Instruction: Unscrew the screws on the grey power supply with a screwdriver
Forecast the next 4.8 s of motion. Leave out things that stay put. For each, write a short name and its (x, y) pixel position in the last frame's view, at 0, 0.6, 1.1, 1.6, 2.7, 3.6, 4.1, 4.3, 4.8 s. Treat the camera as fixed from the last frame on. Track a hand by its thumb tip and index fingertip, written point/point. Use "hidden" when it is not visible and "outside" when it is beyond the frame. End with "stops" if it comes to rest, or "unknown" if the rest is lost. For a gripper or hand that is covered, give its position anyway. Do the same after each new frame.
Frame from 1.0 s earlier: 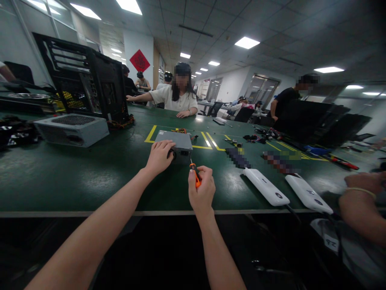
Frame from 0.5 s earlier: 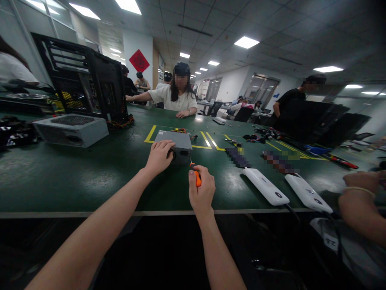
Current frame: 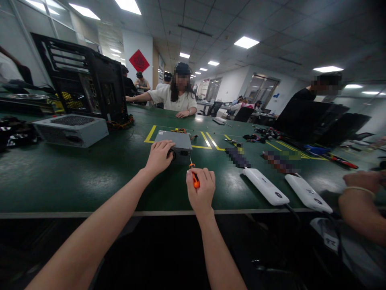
orange and black screwdriver: (194, 176) (195, 175) (198, 174) (199, 179) (198, 184) (191, 181) (189, 181) (193, 180) (193, 181)
right hand: (190, 173)/(189, 174) (191, 172)/(190, 172) (194, 172)/(193, 172) (196, 175)/(194, 175) (194, 182)/(193, 178) (186, 180)/(186, 180) (182, 180)/(184, 179) (188, 178)/(189, 173) (189, 178)/(190, 173)

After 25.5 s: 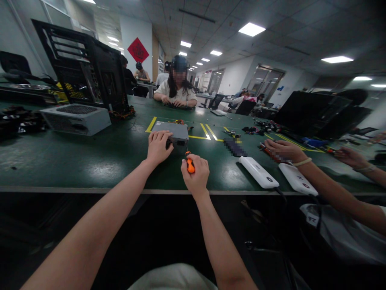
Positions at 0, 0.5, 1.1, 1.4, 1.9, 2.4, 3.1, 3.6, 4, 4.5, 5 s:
right hand: (184, 161)/(185, 159) (187, 161)/(186, 158) (187, 162)/(188, 157) (190, 161)/(194, 155) (189, 159)/(190, 154) (187, 162)/(187, 153) (190, 161)/(189, 161) (188, 156)/(189, 158) (180, 159)/(185, 161) (181, 161)/(184, 158) (178, 164)/(183, 161)

